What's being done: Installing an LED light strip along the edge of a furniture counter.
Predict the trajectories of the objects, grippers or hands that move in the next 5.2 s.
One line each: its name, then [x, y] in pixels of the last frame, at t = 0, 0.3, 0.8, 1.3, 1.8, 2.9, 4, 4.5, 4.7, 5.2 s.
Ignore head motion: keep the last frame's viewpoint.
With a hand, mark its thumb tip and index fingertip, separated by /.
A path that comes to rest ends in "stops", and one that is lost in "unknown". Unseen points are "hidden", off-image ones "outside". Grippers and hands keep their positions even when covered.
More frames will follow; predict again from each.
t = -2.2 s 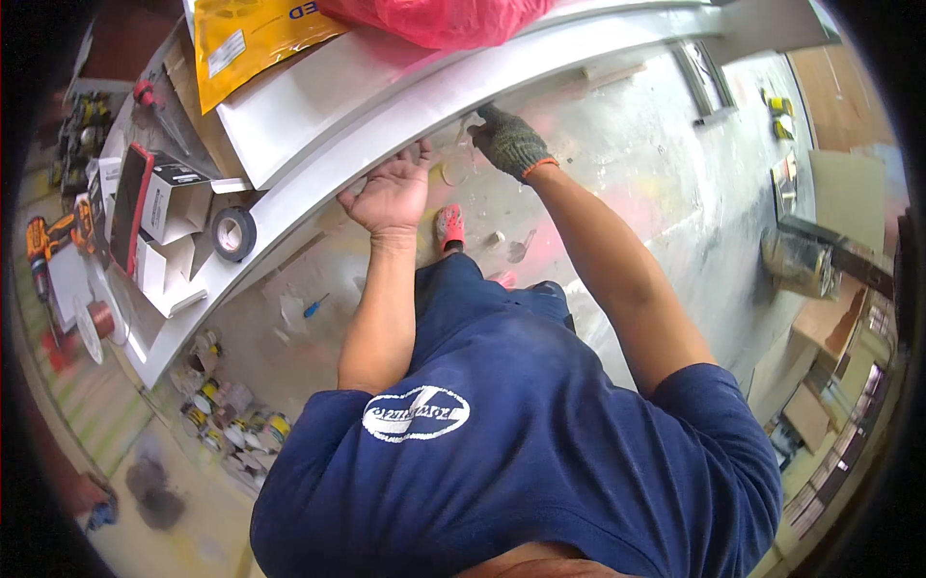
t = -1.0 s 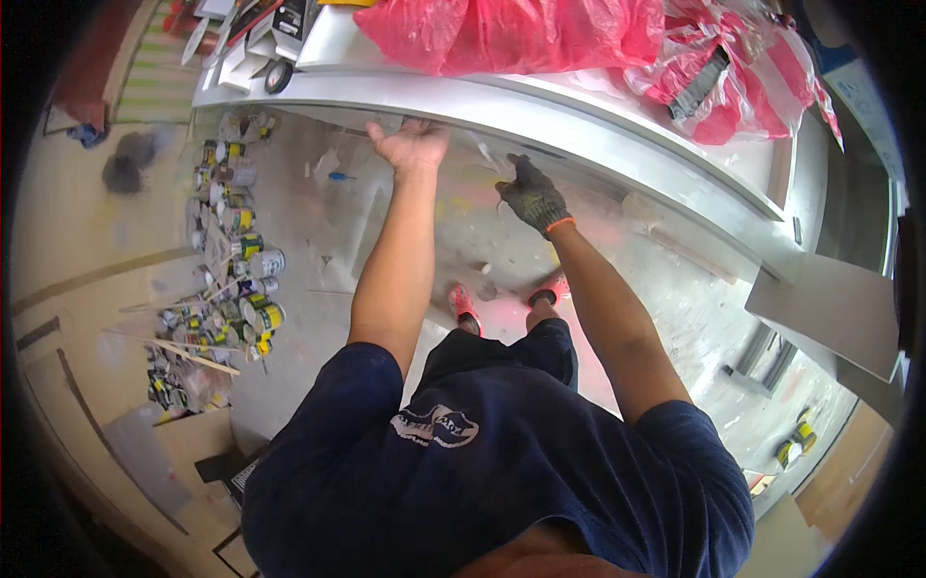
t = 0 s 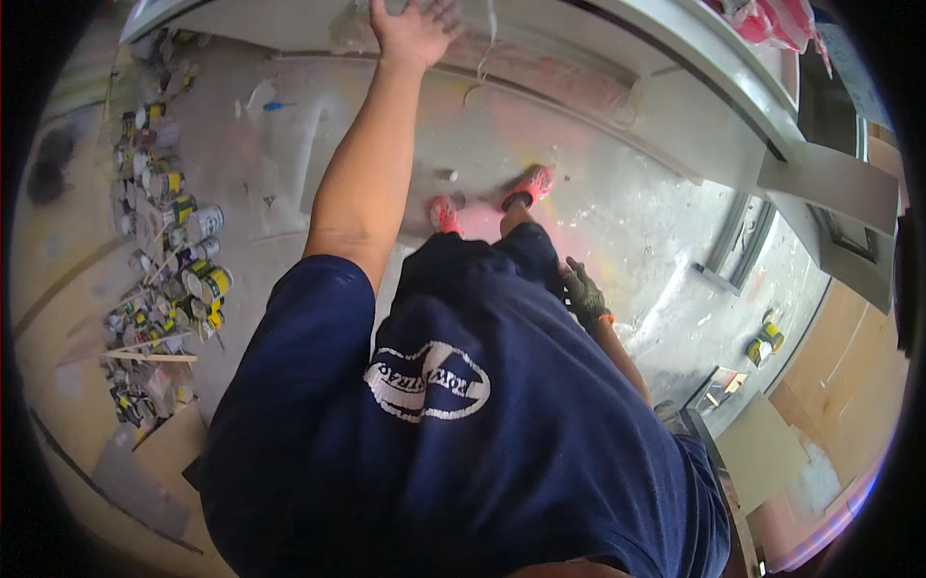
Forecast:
left hand: [382, 1]/outside [388, 282]/[380, 278] [365, 316]/[370, 309] [442, 246]/[443, 239] [495, 279]/[502, 274] [497, 261]/[501, 254] [493, 274]/[494, 262] [493, 272]/[492, 275] stops
right hand: [562, 267]/[568, 263] [513, 262]/[528, 252] [488, 245]/[488, 235] [518, 308]/[530, 300] [510, 332]/[517, 327] [514, 327]/[523, 318] [510, 324]/[521, 314] stops

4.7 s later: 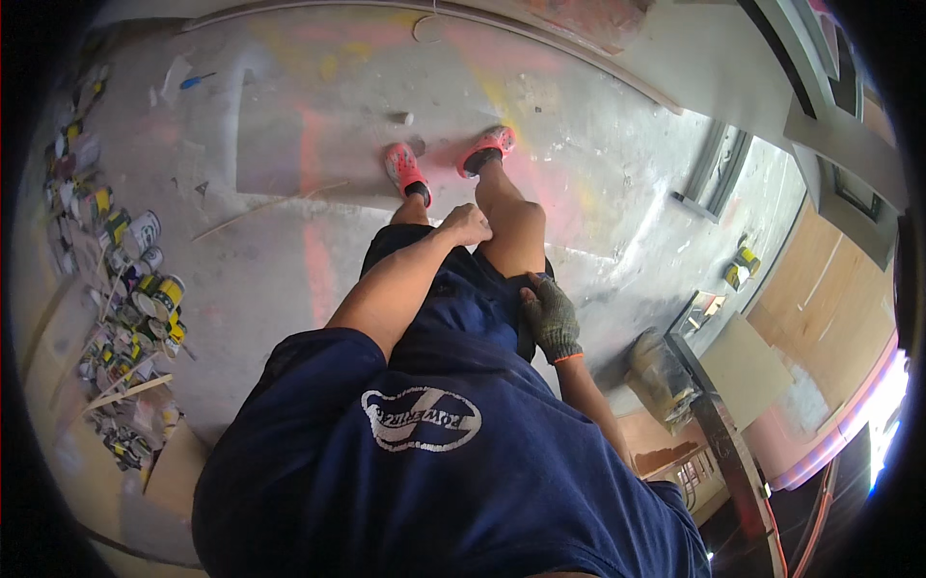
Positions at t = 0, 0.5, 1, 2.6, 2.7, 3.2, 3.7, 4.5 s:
small white glue bottle: [404, 118] [404, 118] [404, 118] [404, 118] [404, 118] [402, 122] [425, 123] hidden
left hand: [488, 235]/[476, 238] [487, 230]/[479, 234] [484, 219]/[479, 217] [492, 215]/[480, 216] [476, 198]/[461, 198] [416, 130]/[397, 120] [435, 130]/[422, 109] unknown
right hand: [526, 291]/[532, 274] [526, 289]/[532, 273] [529, 290]/[535, 274] [544, 277]/[552, 258] [564, 265]/[575, 245] [572, 153]/[587, 124] [480, 143]/[481, 113] unknown

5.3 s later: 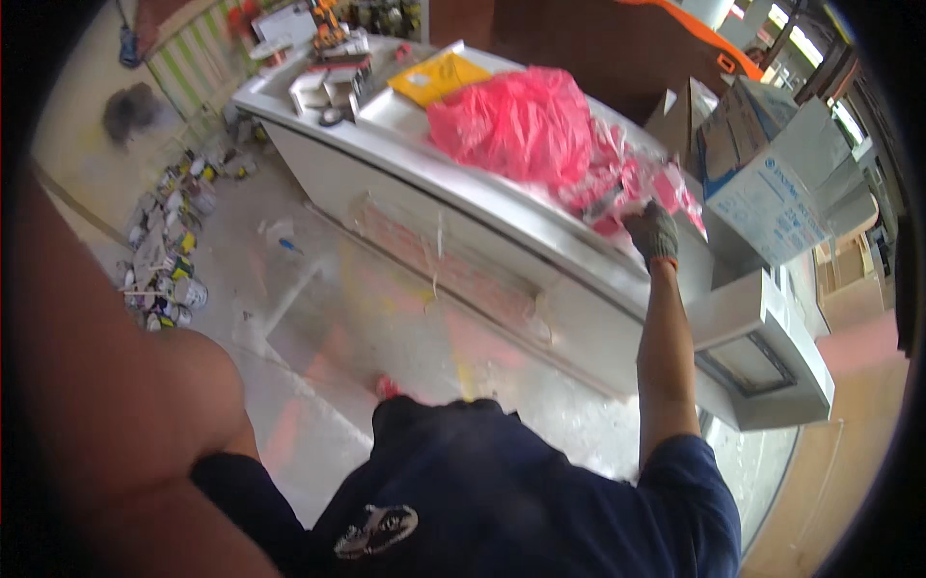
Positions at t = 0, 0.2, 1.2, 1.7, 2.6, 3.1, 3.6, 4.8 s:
white LED light strip: [438, 257] [438, 257] [442, 250] [471, 279] [467, 279] [463, 270] [461, 249] [476, 245]
small white glue bottle: [642, 207] [634, 209] [644, 221] [644, 221] [644, 221] [634, 219] [465, 255] [463, 237]
right hand: [629, 213]/[641, 206] [619, 213]/[634, 204] [584, 253]/[599, 244] [477, 301]/[482, 314] [629, 225]/[660, 212] [615, 215]/[631, 211] [457, 264]/[472, 255] [451, 245]/[471, 241]

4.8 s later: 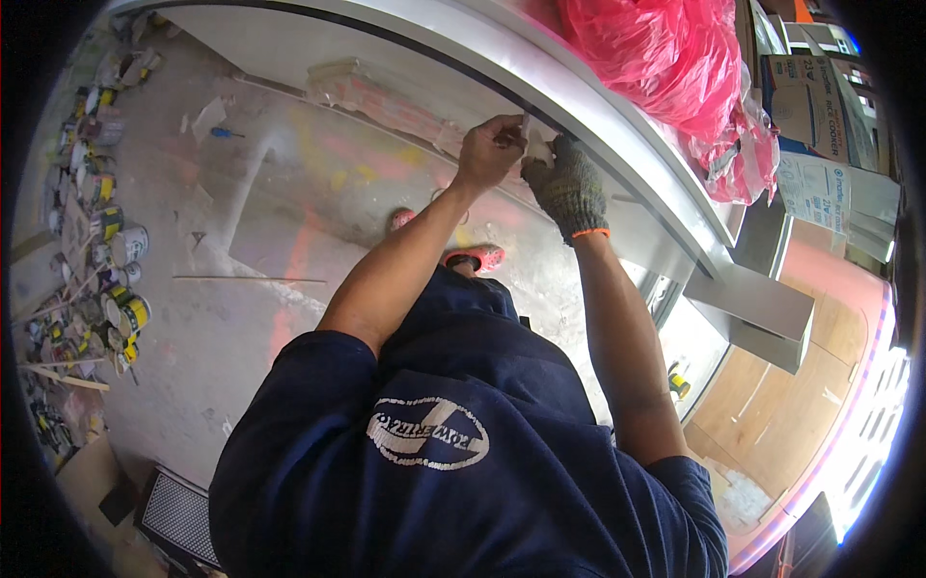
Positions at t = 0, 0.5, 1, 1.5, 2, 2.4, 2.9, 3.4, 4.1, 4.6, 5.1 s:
white LED light strip: [524, 133] [525, 135] [528, 137] [526, 144] [523, 149] [523, 150] [523, 150] [524, 151] [522, 150] stops
small white glue bottle: [540, 149] [538, 145] [543, 142] [543, 138] [544, 139] [544, 141] [543, 141] [543, 141] [542, 166] [538, 183] [532, 189]
left hand: [522, 142]/[524, 124] [522, 144]/[523, 122] [528, 150]/[528, 124] [532, 161]/[535, 135] [528, 169]/[531, 146] [522, 179]/[528, 149] [520, 181]/[528, 150] [518, 184]/[527, 156] [513, 185]/[522, 154] [507, 188]/[519, 158] [505, 191]/[514, 162]
right hand: [526, 161]/[547, 152] [530, 157]/[549, 144] [533, 158]/[552, 142] [535, 156]/[554, 137] [535, 158]/[556, 139] [539, 156]/[555, 136] [537, 158]/[555, 133] [534, 153]/[552, 139] [531, 176]/[550, 167] [529, 195]/[544, 184] [523, 200]/[536, 192]

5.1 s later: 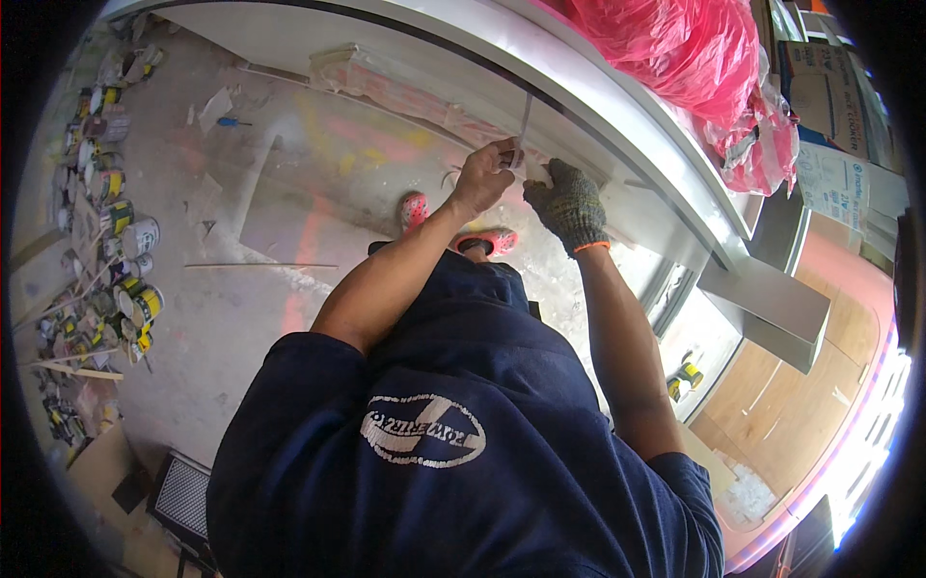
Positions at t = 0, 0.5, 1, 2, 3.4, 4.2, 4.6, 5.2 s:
white LED light strip: [522, 133] [519, 135] [517, 137] [509, 148] [501, 144] stops
small white glue bottle: [538, 173] [537, 174] [533, 182] [574, 238] [542, 178] [533, 182] [532, 185] [523, 199]
left hand: [510, 175]/[521, 145] [506, 178]/[516, 147] [503, 179]/[513, 143] [499, 185]/[508, 155] [479, 197]/[477, 189] [474, 198]/[473, 190] [476, 200]/[476, 192] [476, 206]/[476, 197]
right hand: [528, 185]/[543, 177] [526, 185]/[542, 177] [525, 196]/[538, 184] [567, 243]/[572, 231] [534, 186]/[540, 162] [526, 190]/[531, 164] [527, 194]/[531, 169] [520, 210]/[523, 187]

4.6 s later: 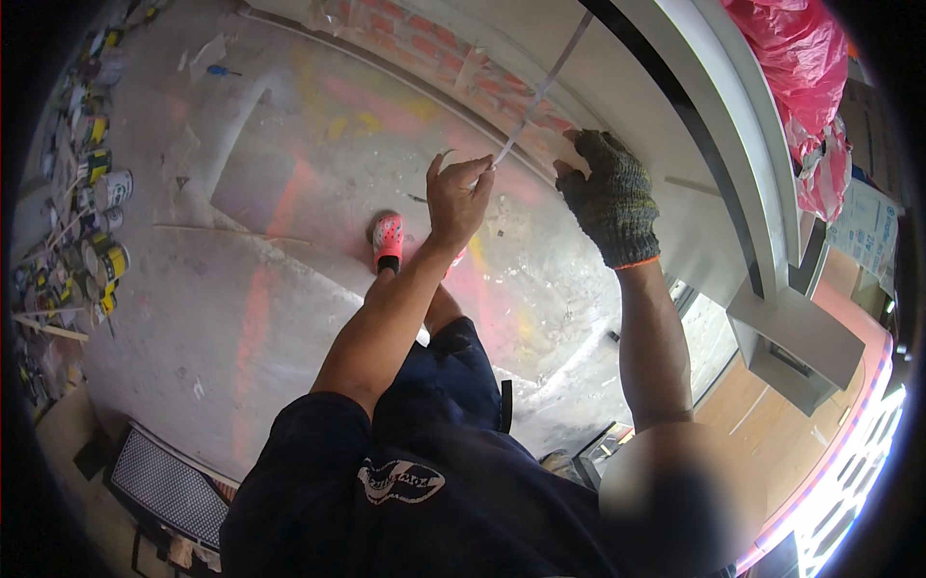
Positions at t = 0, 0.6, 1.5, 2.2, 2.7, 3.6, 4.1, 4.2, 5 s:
white LED light strip: [534, 104] [534, 104] [507, 132] [495, 109] [513, 121] [565, 159] [588, 147] [588, 139] [669, 162]
small white glue bottle: [573, 155] [557, 173] [568, 201] [803, 230] stops
left hand: [490, 170]/[491, 160] [490, 178]/[490, 166] [485, 180]/[480, 168] [487, 171]/[481, 161] [507, 177]/[504, 167] [550, 213]/[577, 178] [582, 225]/[601, 188] [588, 220]/[608, 182] [645, 169]/[663, 140]
right hand: [566, 165]/[574, 135] [552, 186]/[558, 158] [559, 217]/[573, 191] [803, 226]/[811, 239] [804, 263]/[820, 284] [574, 214]/[581, 216] [592, 228]/[620, 217] [597, 215]/[621, 208] [667, 198]/[676, 197]

